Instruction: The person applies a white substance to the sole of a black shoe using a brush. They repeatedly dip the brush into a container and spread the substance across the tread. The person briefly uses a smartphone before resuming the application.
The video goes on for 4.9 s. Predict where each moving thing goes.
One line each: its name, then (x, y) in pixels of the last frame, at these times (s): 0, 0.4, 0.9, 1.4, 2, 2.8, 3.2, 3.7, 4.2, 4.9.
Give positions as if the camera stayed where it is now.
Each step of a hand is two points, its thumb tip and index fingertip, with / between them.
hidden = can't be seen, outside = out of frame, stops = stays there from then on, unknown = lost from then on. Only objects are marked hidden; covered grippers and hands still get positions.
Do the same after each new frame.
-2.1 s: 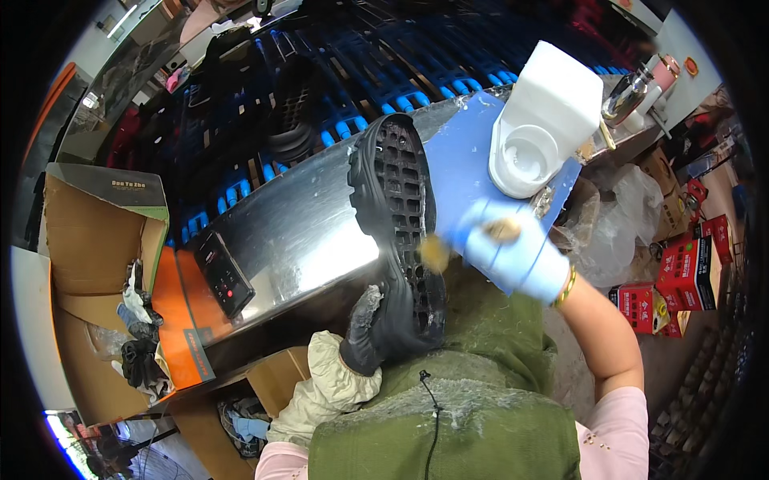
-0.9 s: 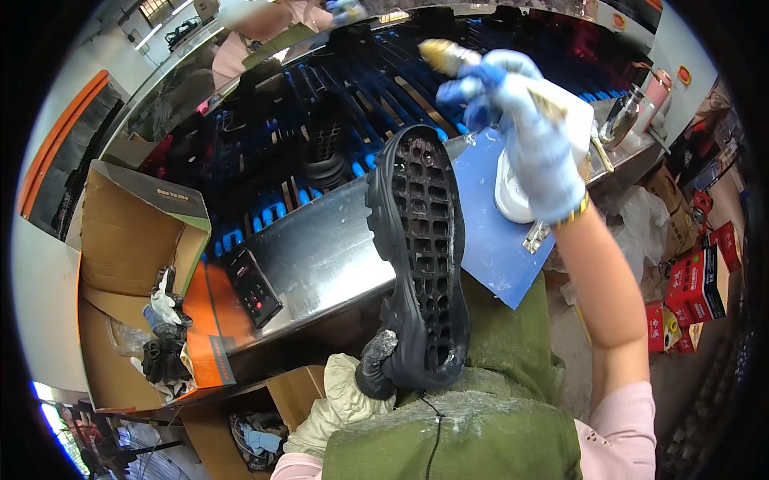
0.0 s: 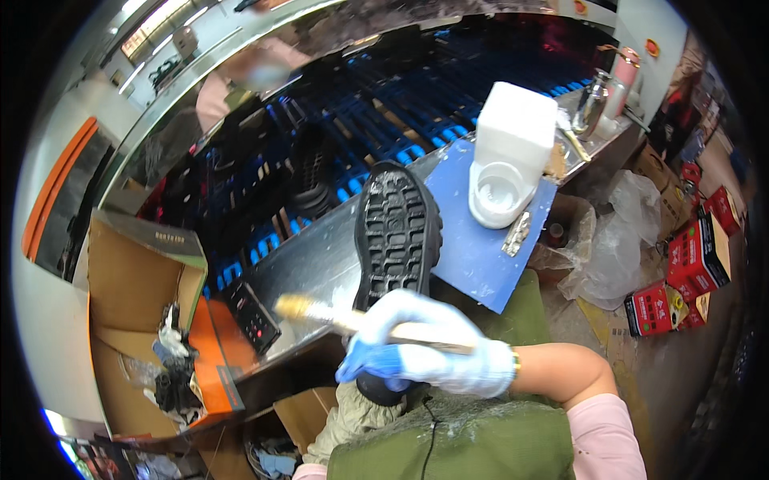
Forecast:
wooden-handled brush: (367, 324) (410, 117) (496, 73) (498, 81) (511, 83) (508, 83) (507, 83) (501, 98) (517, 173) (519, 182)
black rubber shoe sole: (394, 270) (392, 305) (362, 294) outside outside outside hidden hidden hidden hidden
black rubber shoe sole: hidden hidden hidden hidden hidden hidden (308, 176) (365, 246) (384, 242) (384, 242)
left hand: (363, 311)/(410, 299) (339, 334)/(381, 325) (346, 299)/(390, 290) outside (351, 200)/(332, 179) (266, 245)/(265, 248) (310, 202)/(298, 188) (342, 267)/(330, 251) (347, 185)/(324, 168) (336, 235)/(316, 212)
right hand: (381, 349)/(374, 335) (467, 121)/(423, 131) (494, 60)/(484, 70) (498, 77)/(490, 78) (513, 76)/(500, 75) (515, 78)/(503, 76) (514, 77)/(499, 73) (514, 88)/(496, 92) (523, 150)/(518, 147) (510, 183)/(512, 185)

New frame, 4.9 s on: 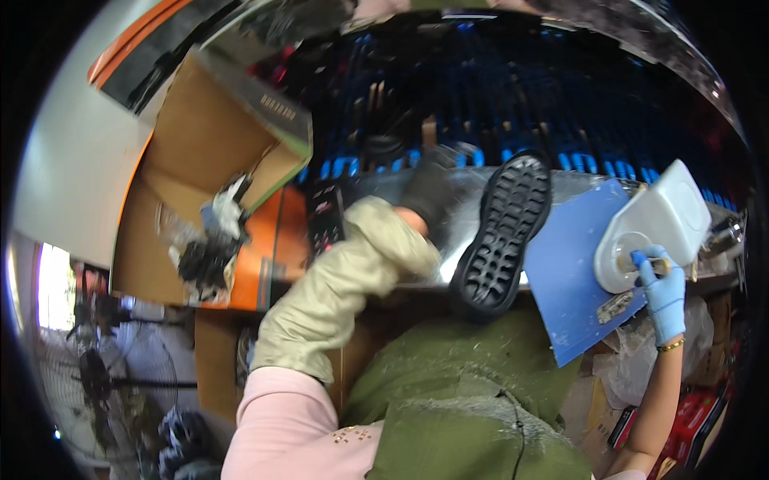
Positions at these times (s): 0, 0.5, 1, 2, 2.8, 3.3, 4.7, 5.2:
wooden-handled brush: (644, 260) (657, 279) (658, 284) (563, 239) (568, 237) (543, 260) (581, 315) (569, 306)
black rubber shoe sole: (501, 234) (495, 309) (497, 294) (503, 296) (484, 302) (493, 302) (517, 277) (528, 279)
left hand: (454, 196)/(445, 161) (462, 350)/(463, 319) (444, 302)/(493, 298) (449, 291)/(506, 304) (428, 302)/(482, 312) (442, 302)/(493, 315) (473, 279)/(517, 296) (476, 296)/(512, 293)
right hand: (637, 255)/(636, 258) (664, 270)/(657, 266) (662, 281)/(658, 277) (557, 236)/(552, 239) (556, 247)/(556, 239) (530, 264)/(531, 256) (596, 309)/(577, 305) (567, 305)/(568, 302)

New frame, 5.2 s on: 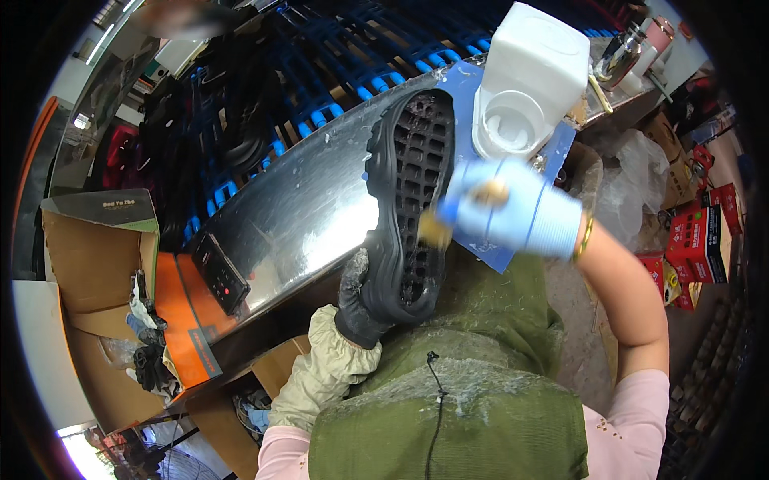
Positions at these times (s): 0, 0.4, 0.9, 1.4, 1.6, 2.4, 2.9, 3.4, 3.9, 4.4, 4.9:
wooden-handled brush: (460, 210) (561, 126) (447, 164) (424, 132) (403, 145) (459, 170) (483, 185) (452, 178) (537, 134) (533, 184) (432, 296)
black rubber shoe sole: (408, 206) (405, 202) (419, 217) (405, 222) (381, 229) (383, 192) (308, 149) (313, 151) (372, 180) (392, 228) (393, 224)
left hand: (363, 254)/(404, 228) (385, 240)/(424, 237) (462, 270)/(455, 241) (426, 264)/(424, 229) (346, 245)/(397, 233) (353, 230)/(396, 217) (377, 232)/(382, 201) (353, 219)/(388, 198) (359, 229)/(414, 221) (340, 271)/(402, 248) (402, 284)/(418, 266)
right hand: (454, 211)/(458, 207) (563, 112)/(547, 116) (439, 170)/(441, 163) (426, 140)/(417, 132) (409, 148)/(396, 140) (445, 170)/(444, 175) (478, 173)/(471, 181) (451, 169)/(444, 175) (548, 126)/(529, 115) (559, 166)/(538, 169) (434, 280)/(423, 291)

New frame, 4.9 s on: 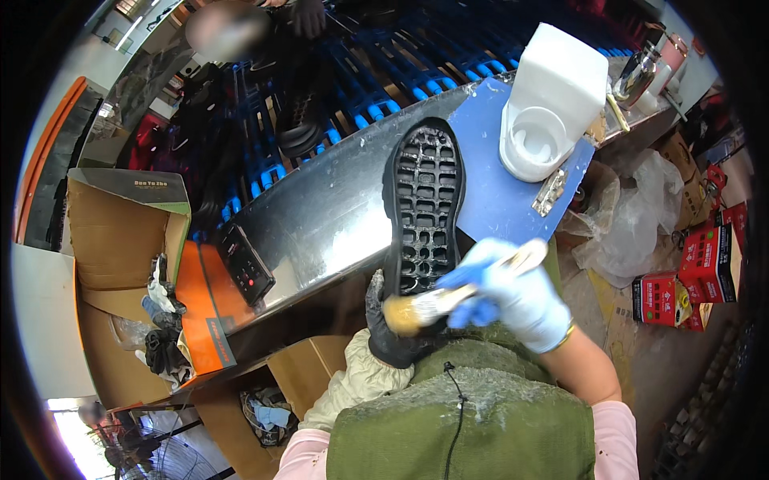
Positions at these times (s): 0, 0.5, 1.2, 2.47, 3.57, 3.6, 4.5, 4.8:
wooden-handled brush: (465, 288) (344, 112) (406, 151) (442, 51) (572, 40) (560, 33) stops
black rubber shoe sole: (424, 226) (466, 223) (433, 243) (396, 238) outside outside outside outside
black rubber shoe sole: (298, 108) (298, 108) (298, 108) (298, 108) (298, 108) (298, 108) (298, 108) (317, 82)
left hand: (429, 284)/(445, 268) (423, 264)/(457, 250) (392, 286)/(428, 274) (377, 217)/(417, 200) (301, 12)/outside outside (331, 146)/(316, 106) (328, 143)/(323, 114)
right hand: (469, 271)/(456, 283) (348, 161)/(326, 135) (417, 205)/(404, 190) (436, 88)/(427, 61) (552, 23)/(546, 24) (551, 22)/(545, 22) (547, 22)/(545, 25) (551, 27)/(546, 25)

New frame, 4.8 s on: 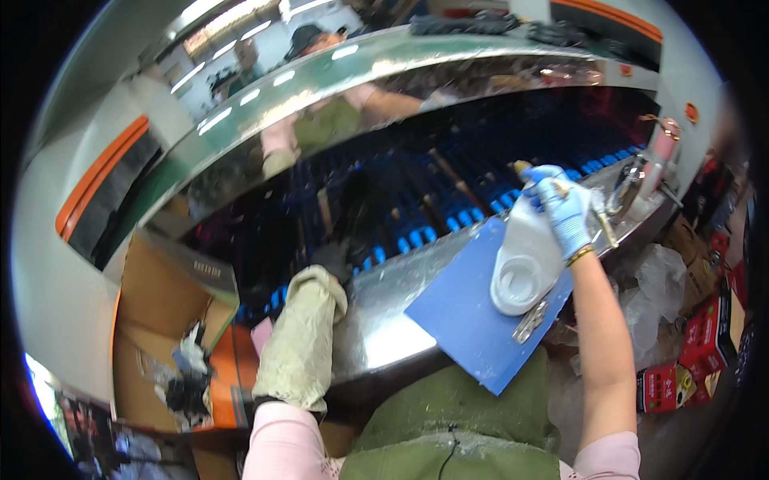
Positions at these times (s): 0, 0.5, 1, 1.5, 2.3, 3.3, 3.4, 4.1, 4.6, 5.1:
wooden-handled brush: (541, 179) (537, 182) (519, 185) (523, 195) (522, 200) (528, 199) (528, 199) (552, 178) (534, 290) (548, 305)
black rubber shoe sole: (345, 222) (430, 238) outside (490, 10) (439, 29) (390, 34) (391, 33) (353, 241) (399, 322) (397, 322)
left hand: (350, 266)/(349, 238) (367, 318)/(353, 274) (447, 20)/outside (477, 16)/(449, 13) (417, 46)/(409, 22) (376, 49)/(367, 22) (380, 47)/(367, 20) (340, 309)/(308, 279) (416, 398)/(407, 368) (315, 394)/(280, 376)
right hand: (533, 177)/(530, 172) (526, 178)/(521, 175) (514, 188)/(508, 182) (513, 206)/(514, 194) (515, 212)/(514, 201) (518, 210)/(520, 201) (519, 209)/(520, 201) (555, 170)/(541, 165) (554, 289)/(538, 276) (573, 309)/(559, 294)

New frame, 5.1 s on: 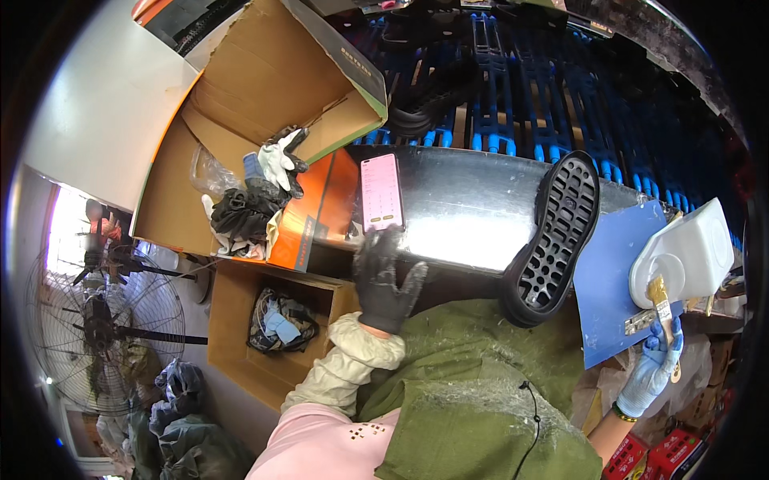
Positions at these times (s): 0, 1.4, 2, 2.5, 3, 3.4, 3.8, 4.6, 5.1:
wooden-handled brush: (664, 322) (656, 323) (649, 321) (649, 316) (648, 316) (651, 334) (691, 325) (646, 307) (554, 351)
black rubber shoe sole: (554, 238) (554, 238) (554, 238) (554, 238) (554, 238) (556, 238) (551, 263) (558, 283) (544, 287)
smartphone: (381, 193) (386, 192) (384, 192) (380, 210) stops
left hand: (421, 267)/(394, 228) (401, 220)/(379, 180) (409, 222)/(359, 184) (404, 246)/(354, 214) (435, 281)/(383, 245) (526, 313)/(518, 267) (520, 288)/(547, 279) (526, 291)/(551, 303) (514, 292)/(538, 307)
right hand: (679, 343)/(675, 319) (669, 341)/(664, 321) (662, 343)/(659, 321) (663, 337)/(658, 315) (661, 339)/(656, 318) (665, 357)/(664, 331) (702, 324)/(698, 308) (666, 308)/(652, 297) (549, 359)/(543, 350)

